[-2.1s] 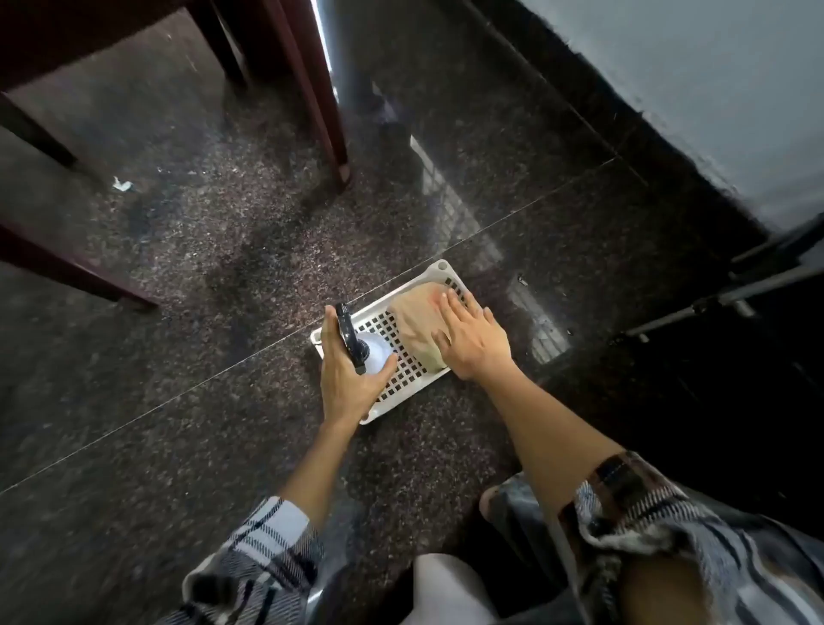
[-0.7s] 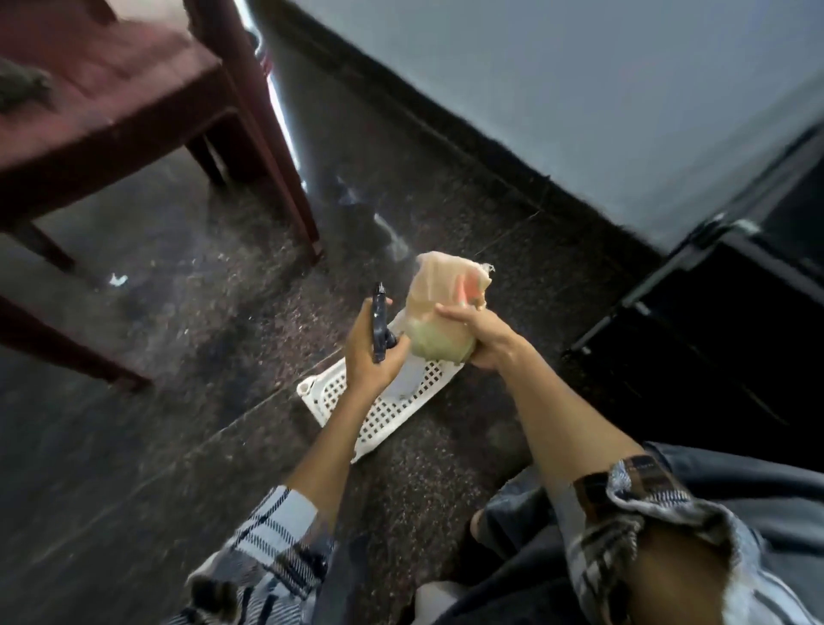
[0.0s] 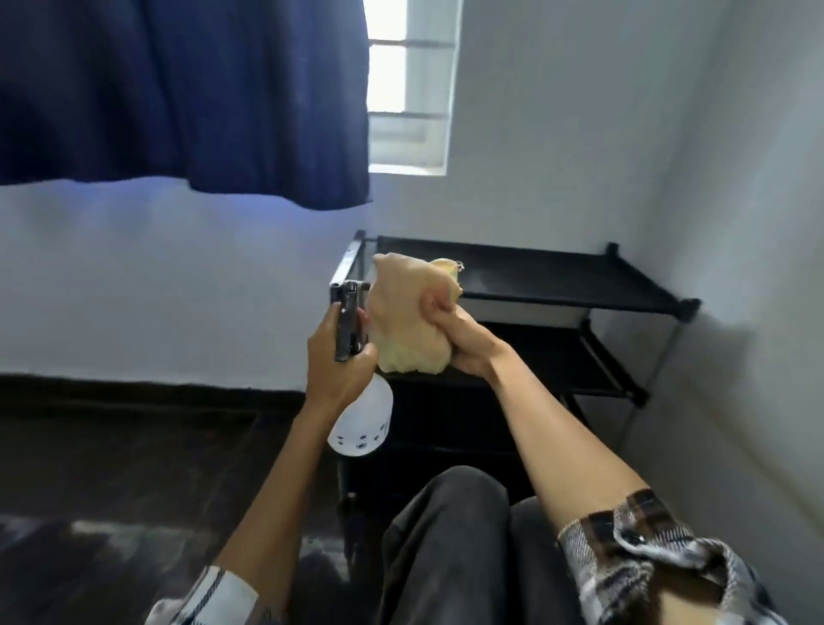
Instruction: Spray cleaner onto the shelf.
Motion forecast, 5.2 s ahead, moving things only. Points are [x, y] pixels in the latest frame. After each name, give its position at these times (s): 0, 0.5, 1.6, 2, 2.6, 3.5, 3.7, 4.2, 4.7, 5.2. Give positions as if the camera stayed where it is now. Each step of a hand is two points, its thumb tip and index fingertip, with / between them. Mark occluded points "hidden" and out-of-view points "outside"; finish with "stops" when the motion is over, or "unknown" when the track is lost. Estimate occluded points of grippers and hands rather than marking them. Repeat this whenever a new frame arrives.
white spray bottle with black nozzle: [359, 402] [465, 376] [519, 386] [533, 398] [503, 410] [533, 410] [528, 407] [517, 385] [410, 361] [366, 336]
peach and yellow rag: [412, 313] [524, 282] [568, 287] [584, 281] [598, 279] [604, 283] [602, 282] [584, 285] [595, 280] [609, 247]
left hand: [369, 344]/[368, 323] [474, 323]/[488, 299] [564, 292]/[560, 308] [613, 317]/[584, 326] [570, 333]/[545, 344] [613, 343]/[589, 354] [596, 330]/[562, 342] [586, 302]/[560, 318] [428, 301]/[445, 290] [407, 259]/[402, 279]
right hand: [413, 297]/[400, 304] [539, 260]/[518, 265] [587, 260]/[553, 278] [609, 258]/[571, 277] [632, 252]/[587, 263] [634, 255]/[591, 269] [630, 254]/[588, 270] [610, 258]/[568, 274] [631, 251]/[581, 261] [649, 213]/[595, 223]

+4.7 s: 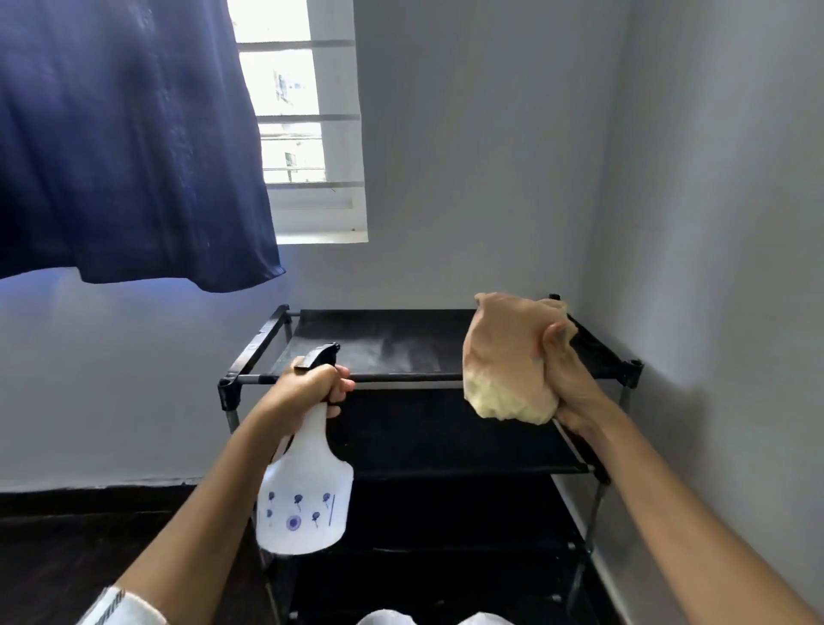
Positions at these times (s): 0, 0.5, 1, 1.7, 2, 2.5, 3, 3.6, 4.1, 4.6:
white spray bottle with black nozzle: [306, 474] [255, 445] [316, 413] [397, 400] [422, 390] [473, 382] [466, 419] [309, 536] [291, 574] [304, 523]
peach and yellow rag: [512, 357] [521, 321] [556, 324] [598, 325] [610, 321] [635, 308] [630, 322] [517, 438] [510, 479] [515, 483]
left hand: [329, 395]/[350, 379] [308, 345]/[302, 370] [358, 333]/[365, 339] [436, 325]/[446, 332] [458, 323]/[468, 324] [517, 314]/[519, 320] [528, 332]/[522, 349] [354, 457]/[341, 444] [335, 458]/[329, 478] [341, 421]/[334, 440]
right hand: [542, 326]/[506, 329] [553, 283]/[514, 288] [592, 289]/[548, 295] [639, 285]/[592, 297] [654, 280]/[609, 292] [678, 268]/[633, 280] [679, 284]/[629, 294] [546, 398]/[515, 409] [528, 448]/[510, 452] [534, 453]/[517, 464]

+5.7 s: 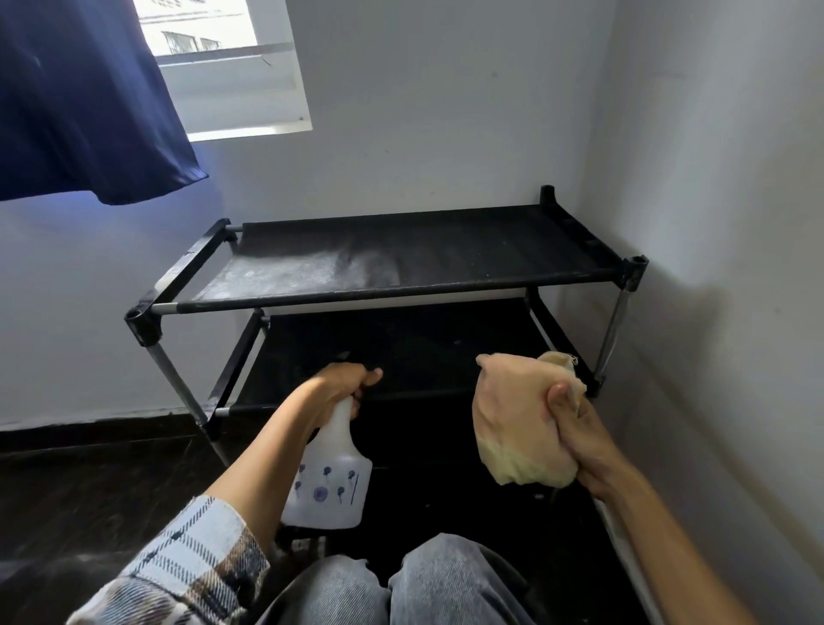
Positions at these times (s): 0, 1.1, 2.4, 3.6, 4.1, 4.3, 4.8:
white spray bottle with black nozzle: [330, 468] [440, 465] [287, 500] [304, 551] [328, 538] [341, 542] [380, 537]
peach and yellow rag: [524, 417] [590, 424] [482, 453] [506, 530] [498, 523] [500, 514] [521, 519]
left hand: [382, 376]/[369, 390] [496, 381]/[477, 394] [328, 412]/[322, 400] [323, 458]/[316, 472] [356, 453]/[348, 462] [380, 454]/[377, 464] [421, 449]/[413, 462]
right hand: [549, 388]/[527, 402] [629, 392]/[589, 405] [507, 412]/[484, 411] [511, 483]/[512, 499] [512, 485]/[500, 494] [517, 476]/[505, 486] [544, 484]/[526, 490]

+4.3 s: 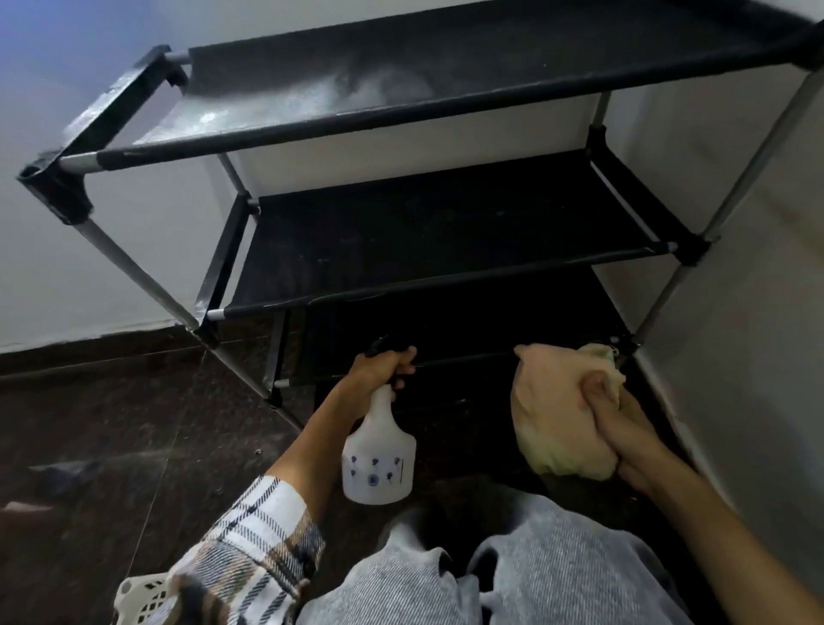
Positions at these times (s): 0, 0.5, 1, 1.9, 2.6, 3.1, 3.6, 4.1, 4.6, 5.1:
white spray bottle with black nozzle: [379, 445] [421, 437] [451, 424] [493, 426] [450, 469] [375, 507] [357, 510] [360, 517] [355, 510] [385, 494]
peach and yellow rag: [564, 410] [588, 413] [610, 418] [620, 428] [590, 440] [531, 440] [501, 445] [502, 444] [509, 444] [525, 439]
left hand: [413, 352]/[409, 363] [460, 344]/[451, 358] [499, 338]/[489, 348] [553, 340]/[543, 349] [487, 397]/[476, 396] [385, 437]/[386, 437] [366, 456]/[351, 434] [358, 452]/[355, 461] [363, 443]/[357, 457] [408, 426]/[402, 430]
right hand: [588, 368]/[567, 380] [621, 375]/[591, 382] [651, 377]/[607, 386] [652, 391]/[632, 395] [617, 400]/[587, 408] [552, 406]/[539, 405] [500, 436]/[503, 426] [499, 439]/[498, 431] [506, 439]/[505, 430] [521, 435]/[526, 423]

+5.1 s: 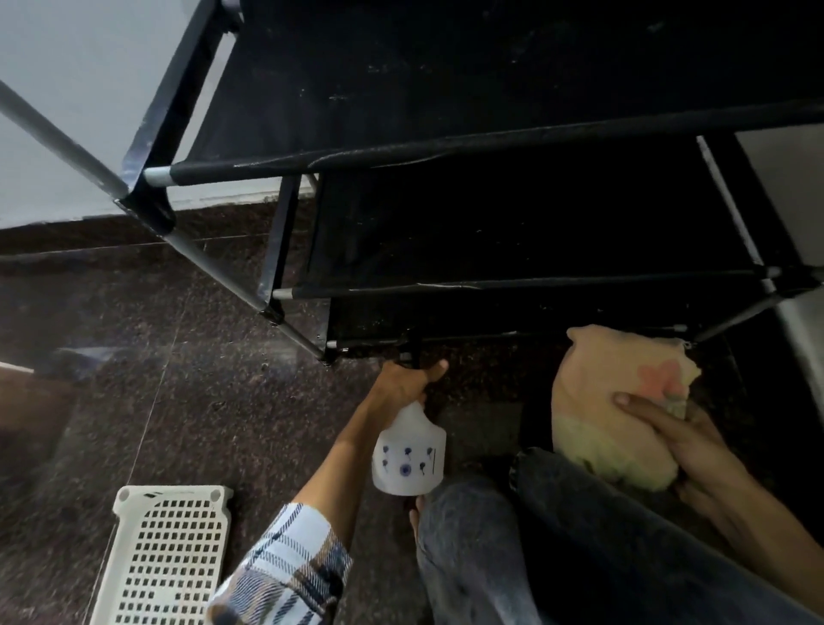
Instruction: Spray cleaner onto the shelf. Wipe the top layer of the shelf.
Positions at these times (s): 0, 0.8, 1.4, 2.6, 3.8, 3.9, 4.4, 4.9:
white spray bottle with black nozzle: [409, 438] [473, 420] [538, 416] [509, 439] hidden hidden outside outside
peach and yellow rag: [619, 405] [678, 403] [725, 414] [718, 402] hidden hidden outside [66, 571]
left hand: [444, 360]/[436, 363] [515, 349]/[500, 347] [596, 354]/[572, 355] [572, 371]/[557, 364] unknown
right hand: [631, 407]/[612, 378] [681, 395]/[666, 373] [718, 402]/[725, 384] [708, 395]/[724, 371] unknown

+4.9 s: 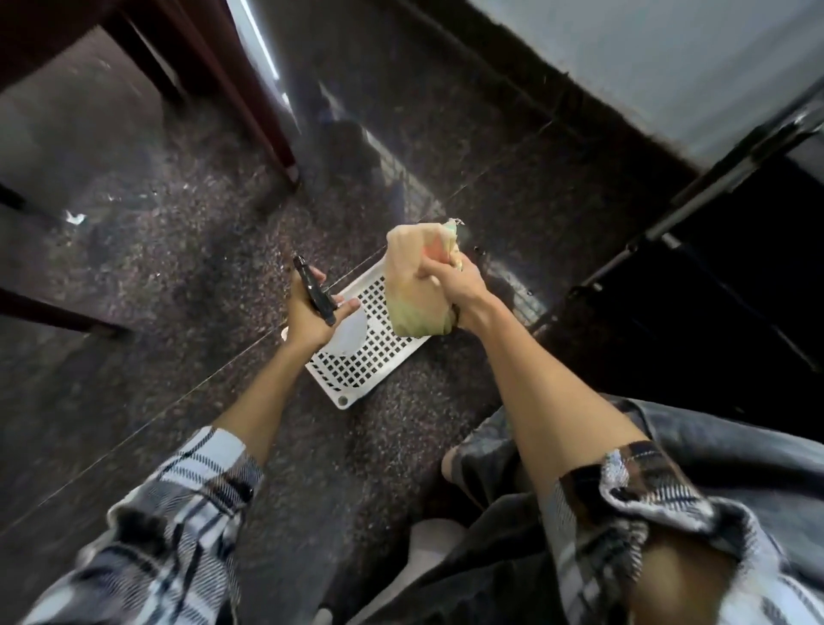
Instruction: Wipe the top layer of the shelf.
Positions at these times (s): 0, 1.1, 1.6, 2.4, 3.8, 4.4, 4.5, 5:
white spray bottle with black nozzle: [340, 325] [323, 333] hidden hidden hidden hidden hidden hidden
peach and yellow rag: [421, 278] [459, 254] outside hidden outside outside outside outside
left hand: [354, 306]/[322, 281] [398, 289]/[378, 292] outside outside unknown
right hand: [415, 273]/[421, 259] [457, 254]/[469, 218] unknown

